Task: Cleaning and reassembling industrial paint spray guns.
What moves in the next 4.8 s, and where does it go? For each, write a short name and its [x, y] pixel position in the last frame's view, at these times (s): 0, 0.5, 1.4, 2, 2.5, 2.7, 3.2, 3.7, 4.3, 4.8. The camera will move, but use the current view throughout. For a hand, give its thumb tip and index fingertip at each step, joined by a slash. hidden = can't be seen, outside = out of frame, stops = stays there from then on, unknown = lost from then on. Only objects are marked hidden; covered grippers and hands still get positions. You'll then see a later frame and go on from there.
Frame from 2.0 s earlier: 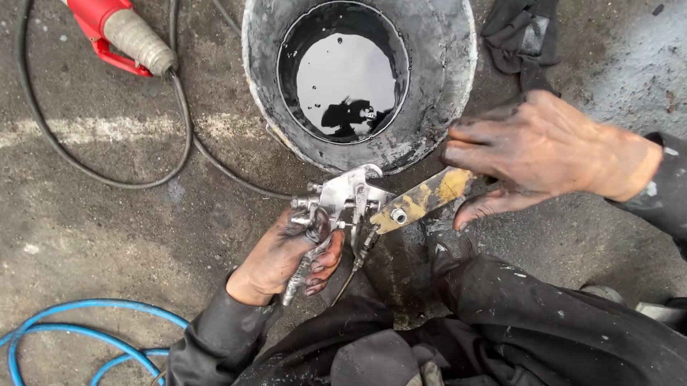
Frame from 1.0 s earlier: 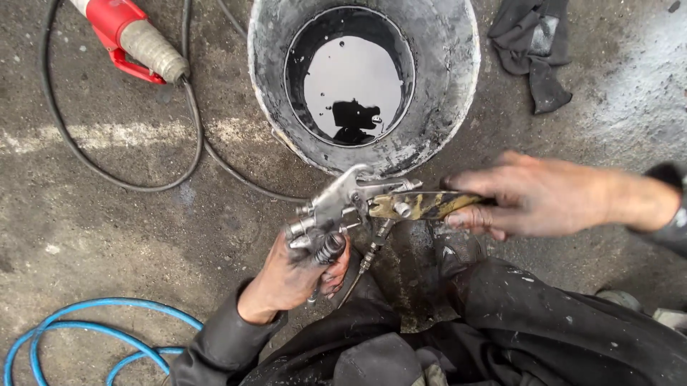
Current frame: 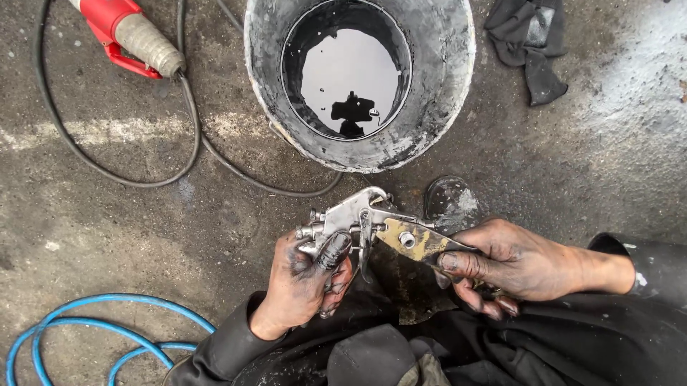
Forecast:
silver spray gun body: [346, 220] [345, 211] [205, 188] [140, 198] [200, 196] [180, 200] [284, 141] [267, 144] [277, 148] [286, 157]
flat brass-colored wrench: [429, 244] [427, 233] [523, 103] [534, 20] stops
metal air cap nozzle: hidden hidden hidden hidden hidden [343, 38] [383, 64] [394, 79] [369, 115] [372, 119]
left hand: [344, 242]/[341, 268] [344, 250]/[344, 262] [212, 218]/[251, 218] [122, 250]/[197, 225] [195, 252]/[201, 243] [197, 253]/[209, 204] [285, 175]/[297, 154] [272, 183]/[280, 158] [271, 186]/[288, 150] [279, 188]/[296, 185]
right hand: [449, 265]/[472, 293] [446, 260]/[465, 286] [555, 119]/[541, 144] [375, 130]/[372, 120] [385, 94]/[364, 91] [361, 55]/[340, 45] [392, 84]/[372, 45] [411, 77]/[406, 70] [384, 137]/[364, 94] [364, 94]/[400, 129]

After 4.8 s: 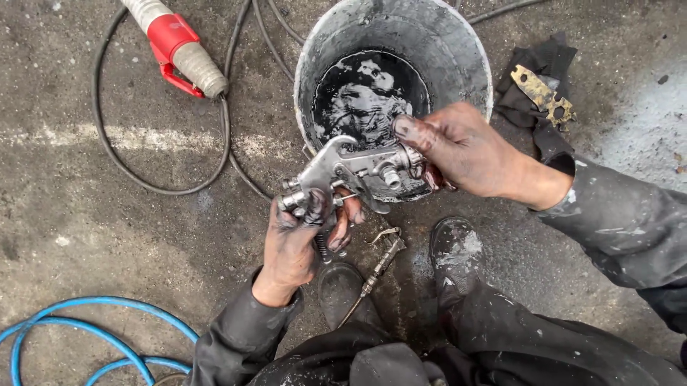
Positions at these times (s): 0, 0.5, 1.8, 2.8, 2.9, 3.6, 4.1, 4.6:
silver spray gun body: [333, 177] [319, 174] [328, 170] [345, 173] [346, 181] [344, 194] [308, 180] [207, 175]
metal air cap nozzle: [411, 157] [403, 148] [410, 144] [421, 149] [426, 160] [423, 168] [387, 159] [267, 125]
left hand: [323, 203]/[335, 203] [317, 208]/[329, 203] [314, 187]/[331, 206] [329, 198]/[350, 207] [336, 195]/[362, 213] [336, 220]/[350, 203] [311, 198]/[322, 212] [194, 203]/[241, 184]
right hand: [409, 136]/[432, 169] [408, 173]/[395, 131] [418, 148]/[397, 137] [414, 166]/[418, 171] [416, 164]/[425, 189] [401, 149]/[419, 193] [392, 163]/[395, 178] outside

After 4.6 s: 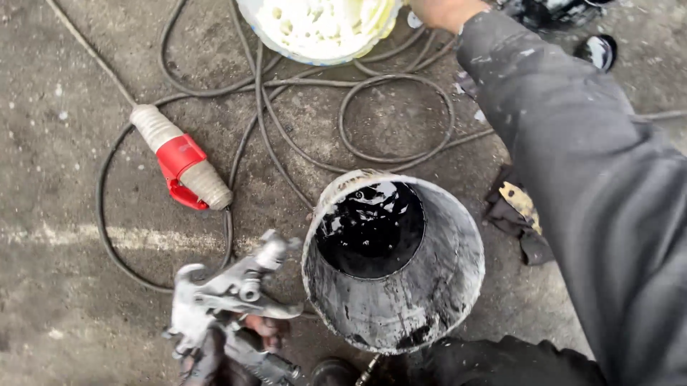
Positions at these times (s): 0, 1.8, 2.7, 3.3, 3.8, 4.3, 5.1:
silver spray gun body: [220, 302] [416, 323] [399, 303] [413, 302] [407, 297] [415, 304] [408, 295]
metal air cap nozzle: [275, 249] [429, 259] [416, 246] [426, 243] [424, 241] [436, 247] [429, 240]
metal paint cup: hidden [560, 226] [449, 246] [444, 294] [433, 272] [436, 304] [432, 293]
left hand: [209, 336]/[250, 306] [413, 350]/[407, 323] [398, 331]/[390, 304] [399, 327]/[410, 299] [392, 326]/[397, 295] [400, 333]/[410, 299] [386, 324]/[405, 291]
right hand: [401, 17]/[404, 11] [468, 289]/[480, 257] [445, 304]/[462, 320] [451, 270]/[446, 262] [442, 283]/[458, 272] [456, 253]/[446, 254] [445, 252]/[452, 256]

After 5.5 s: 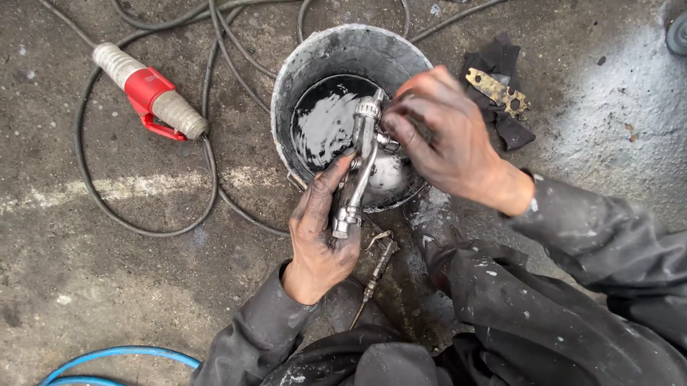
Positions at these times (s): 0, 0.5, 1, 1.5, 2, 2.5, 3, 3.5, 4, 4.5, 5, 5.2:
silver spray gun body: [357, 172] [348, 171] [356, 176] [338, 169] [307, 152] [331, 144] [331, 152] [334, 156] [326, 171] [330, 207] [346, 209] [339, 199]
metal air cap nozzle: [370, 106] [355, 105] [365, 108] [344, 103] [320, 85] [340, 87] [337, 94] hidden hidden hidden hidden hidden
metal paint cup: [384, 172] [379, 138] [379, 143] [367, 154] [376, 156] [380, 182] [409, 75] [384, 61] [378, 72] [355, 130] [343, 133] [344, 104]
left hand: [347, 209]/[348, 158] [344, 210]/[337, 155] [345, 214]/[345, 165] [342, 208]/[325, 157] [327, 184]/[290, 145] [335, 205]/[312, 127] [354, 198]/[322, 133] [352, 190]/[319, 129] [373, 198]/[307, 176] [370, 196]/[306, 142] [373, 214]/[321, 152] [346, 196]/[311, 144]
right hand: [386, 120]/[397, 127] [377, 138]/[393, 110] [385, 143]/[397, 136] [364, 140]/[375, 115] [373, 191]/[375, 104] [397, 174]/[382, 159] [454, 98]/[393, 125] [383, 137]/[391, 116] [384, 139]/[389, 131] [393, 156]/[395, 142] [385, 156]/[398, 148] [391, 165]/[401, 154]

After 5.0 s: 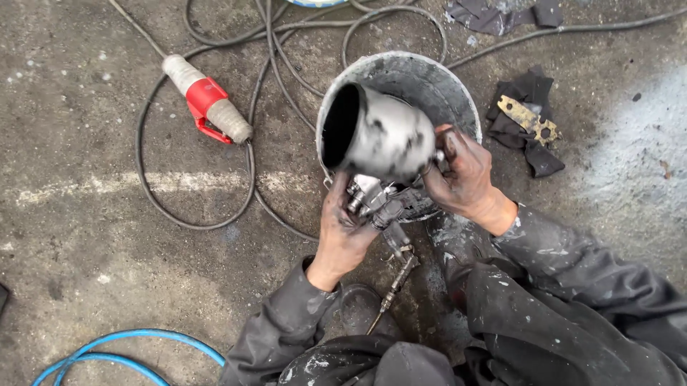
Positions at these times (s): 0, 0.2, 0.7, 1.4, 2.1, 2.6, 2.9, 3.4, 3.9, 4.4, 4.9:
silver spray gun body: [376, 202] [369, 191] [362, 208] [358, 194] [350, 199] [346, 204] [335, 189] [328, 180] [322, 165] [300, 176] [389, 148]
metal air cap nozzle: hidden hidden hidden hidden hidden hidden [387, 132] [376, 136] [365, 127] [337, 146] [439, 126]
metal paint cup: [378, 133] [381, 107] [375, 125] [350, 110] [350, 128] [321, 120] [310, 101] [277, 98] [269, 86] [249, 110] [366, 61]
small dark rag: [543, 159] [543, 159] [543, 159] [543, 159] [543, 159] [543, 159] [543, 159] [543, 159] [543, 159] [543, 159] [533, 143]
left hand: [401, 208]/[357, 148] [376, 189]/[348, 140] [354, 192]/[348, 164] [350, 187]/[367, 192] [356, 201]/[366, 215] [344, 191]/[361, 213] [327, 182]/[341, 172] [317, 176]/[342, 171] [311, 157]/[337, 153] [277, 164]/[306, 179] [379, 144]/[399, 154]
right hand: [415, 158]/[428, 152] [420, 167]/[430, 158] [412, 191]/[423, 179] [403, 172]/[428, 170] [404, 176]/[420, 162] [413, 159]/[423, 143] [456, 153]/[458, 129] [541, 109]/[544, 102] [516, 75]/[519, 79] [515, 125]/[532, 120] [519, 160]/[530, 141]

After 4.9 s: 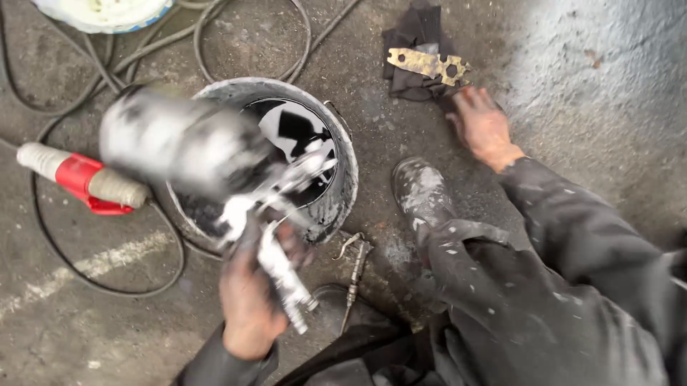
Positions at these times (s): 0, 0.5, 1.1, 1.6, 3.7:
silver spray gun body: [263, 220] [388, 147] [393, 146] [396, 153] hidden
metal air cap nozzle: [315, 163] [432, 101] hidden hidden hidden
metal paint cup: [185, 142] [363, 69] [370, 85] [379, 95] hidden
small dark rag: [451, 104] [482, 103] [460, 89] [444, 99] [400, 68]
left hand: [251, 220]/[277, 222] [383, 143]/[394, 157] [388, 145]/[403, 147] [396, 151]/[410, 160] unknown
right hand: [454, 110]/[460, 84] [508, 80]/[499, 88] [432, 111]/[443, 89] [426, 124]/[440, 114] [399, 61]/[398, 37]

